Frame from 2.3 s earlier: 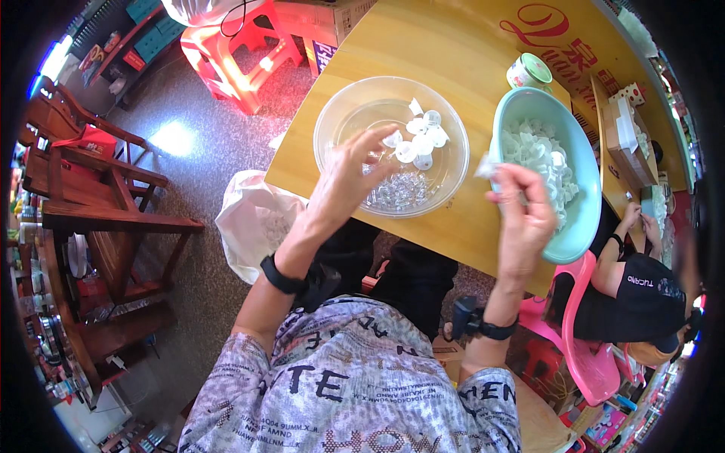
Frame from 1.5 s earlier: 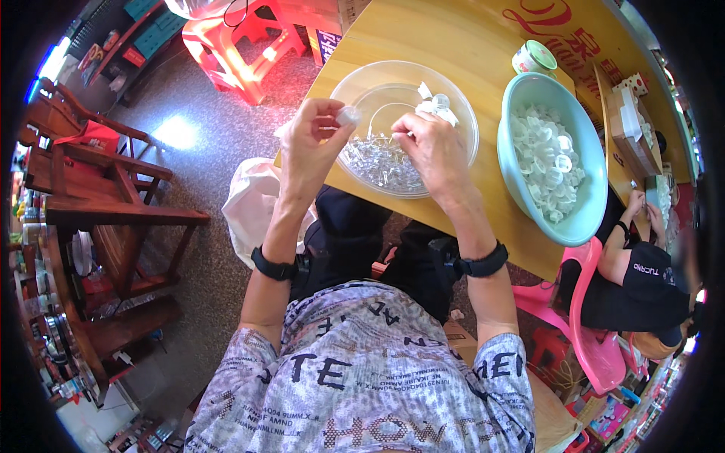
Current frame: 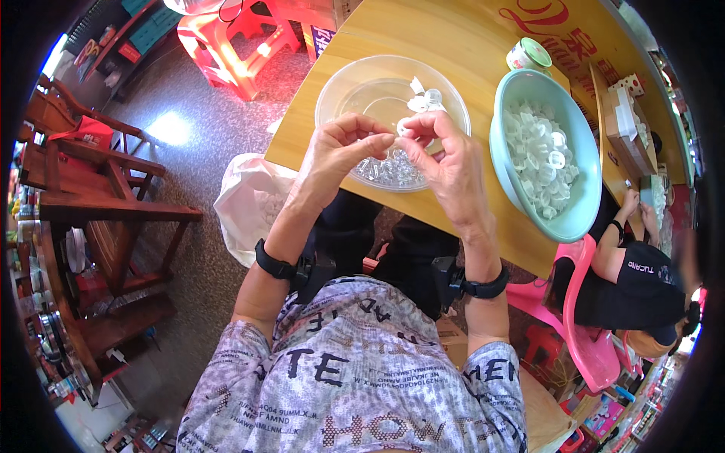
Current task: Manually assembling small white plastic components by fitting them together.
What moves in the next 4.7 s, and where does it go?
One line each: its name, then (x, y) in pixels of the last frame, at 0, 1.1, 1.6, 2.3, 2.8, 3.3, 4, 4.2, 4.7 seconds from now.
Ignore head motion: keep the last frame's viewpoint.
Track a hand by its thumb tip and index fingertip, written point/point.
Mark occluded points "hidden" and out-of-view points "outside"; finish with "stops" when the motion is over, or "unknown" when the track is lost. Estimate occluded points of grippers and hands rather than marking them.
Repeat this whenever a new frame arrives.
white plastic cap: (383, 140) (397, 136) (398, 136) (404, 141) (401, 141) (401, 144) (401, 150) (402, 153) (408, 162)
left hand: (389, 142)/(388, 138) (390, 136)/(390, 135) (387, 142)/(391, 120) (393, 149)/(393, 128) (397, 152)/(396, 122) (397, 155)/(397, 124) (396, 165)/(398, 134) (396, 167)/(397, 135) (403, 174)/(406, 148)
right hand: (402, 143)/(406, 133) (408, 150)/(411, 142) (420, 150)/(423, 145) (421, 153)/(424, 147) (420, 155)/(424, 149) (420, 155)/(423, 149) (419, 157)/(420, 153) (421, 157)/(421, 152) (425, 164)/(426, 160)

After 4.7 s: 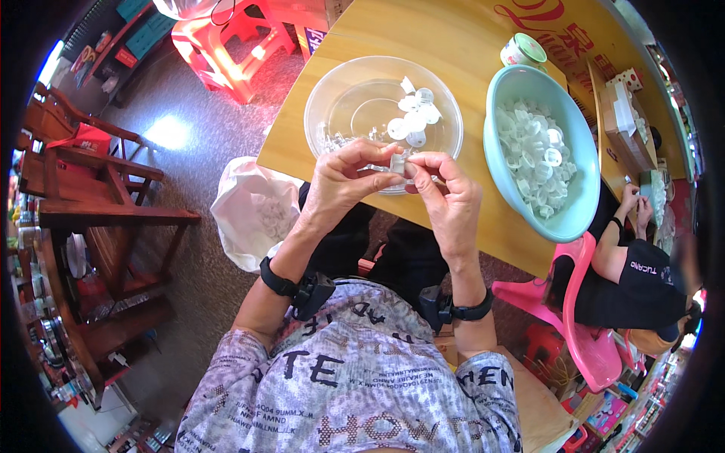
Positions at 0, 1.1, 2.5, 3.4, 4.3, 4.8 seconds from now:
white plastic cap: hidden (346, 124) (376, 154) (379, 148) (391, 153) (398, 147)
left hand: (393, 177)/(396, 150) (349, 133)/(344, 109) (382, 163)/(388, 147) (373, 153)/(381, 131) (368, 147)/(372, 141) (393, 163)/(392, 130)
right hand: (414, 166)/(416, 162) (384, 134)/(378, 128) (416, 142)/(412, 138) (415, 156)/(415, 152) (411, 156)/(412, 149) (415, 165)/(418, 160)

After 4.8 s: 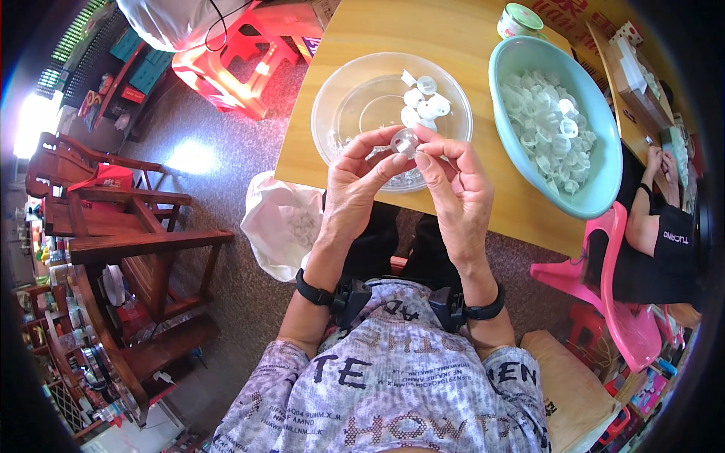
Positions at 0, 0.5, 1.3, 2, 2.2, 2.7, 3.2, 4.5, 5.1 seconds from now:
white plastic cap: (404, 143) (394, 147) (393, 148) (395, 153) (402, 152) (407, 155) (514, 104) hidden hidden
white plastic cap: hidden hidden hidden hidden hidden hidden hidden (350, 143) (377, 148)
left hand: (403, 160)/(397, 127) (394, 160)/(388, 127) (398, 165)/(386, 132) (397, 168)/(390, 129) (397, 167)/(394, 129) (402, 173)/(399, 141) (416, 134)/(407, 101) (339, 153)/(344, 121) (381, 156)/(383, 133)
right hand: (424, 158)/(426, 152) (419, 158)/(423, 153) (413, 159)/(417, 154) (418, 157)/(421, 150) (419, 155)/(423, 150) (422, 156)/(423, 149) (531, 111)/(531, 106) (409, 135)/(413, 134) (408, 146)/(409, 137)

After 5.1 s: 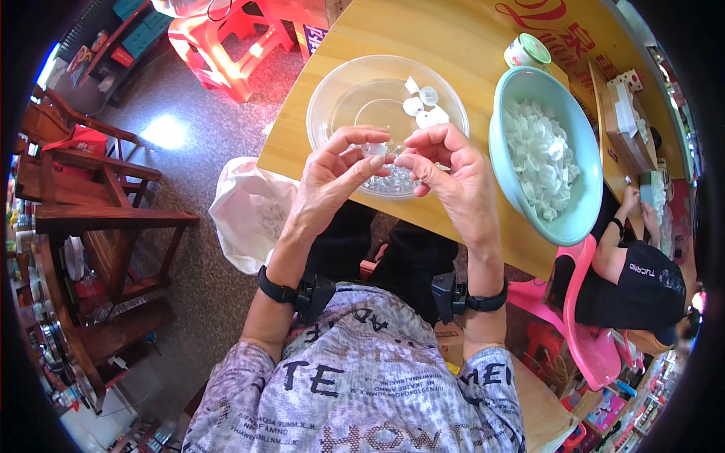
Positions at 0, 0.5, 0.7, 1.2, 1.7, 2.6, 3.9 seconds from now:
white plastic cap: (375, 151) (381, 156) (387, 161) (386, 147) (386, 144) (383, 145) (386, 156)
left hand: (378, 159)/(383, 136) (376, 155)/(381, 148) (375, 156)/(383, 151) (373, 157)/(381, 127) (381, 156)/(384, 122) (382, 158)/(382, 124) (382, 170)/(382, 136)

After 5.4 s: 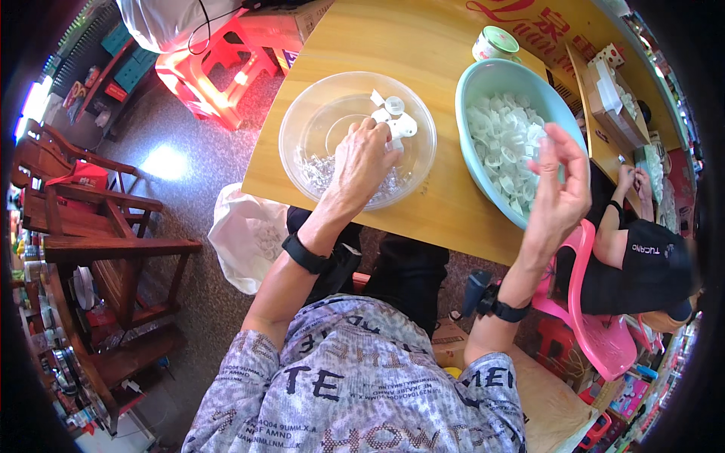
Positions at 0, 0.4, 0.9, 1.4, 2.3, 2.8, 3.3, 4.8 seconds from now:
white plastic cap: (393, 144) (363, 138) (318, 160) (329, 162) (353, 175) (356, 170) stops
left hand: (396, 153)/(387, 141) (367, 144)/(356, 135) (319, 166)/(317, 145) (325, 170)/(326, 150) (348, 167)/(355, 163) (363, 184)/(354, 152) (359, 180)/(347, 141) (359, 180)/(352, 148)
right hand: (552, 141)/(557, 130) (414, 158)/(417, 155) (357, 143)/(363, 140) (368, 135)/(366, 131) (368, 159)/(364, 154) (369, 171)/(368, 166) (369, 171)/(369, 162) (372, 168)/(373, 158)

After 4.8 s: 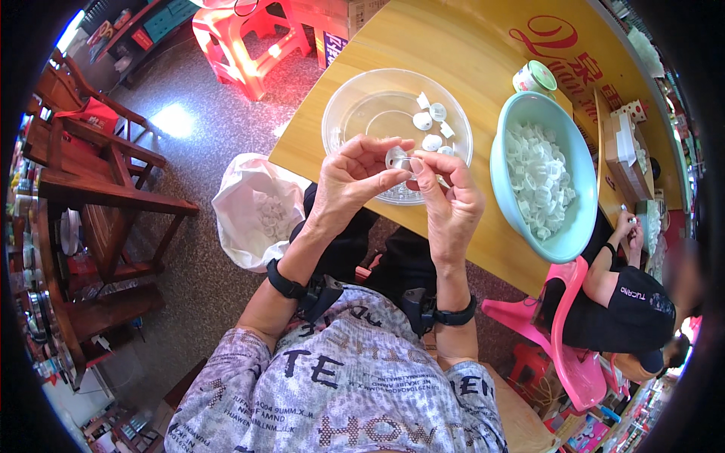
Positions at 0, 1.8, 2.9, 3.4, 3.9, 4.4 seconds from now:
white plastic cap: hidden (410, 135) (349, 155) (351, 152) (380, 155) (396, 170)
left hand: (401, 174)/(399, 142) (422, 144)/(422, 135) (341, 164)/(339, 141) (339, 160)/(342, 137) (369, 163)/(373, 142) (393, 167)/(397, 158)
right hand: (417, 165)/(419, 156) (491, 155)/(492, 147) (406, 144)/(402, 139) (391, 139)/(394, 137) (408, 155)/(409, 148) (416, 162)/(413, 157)

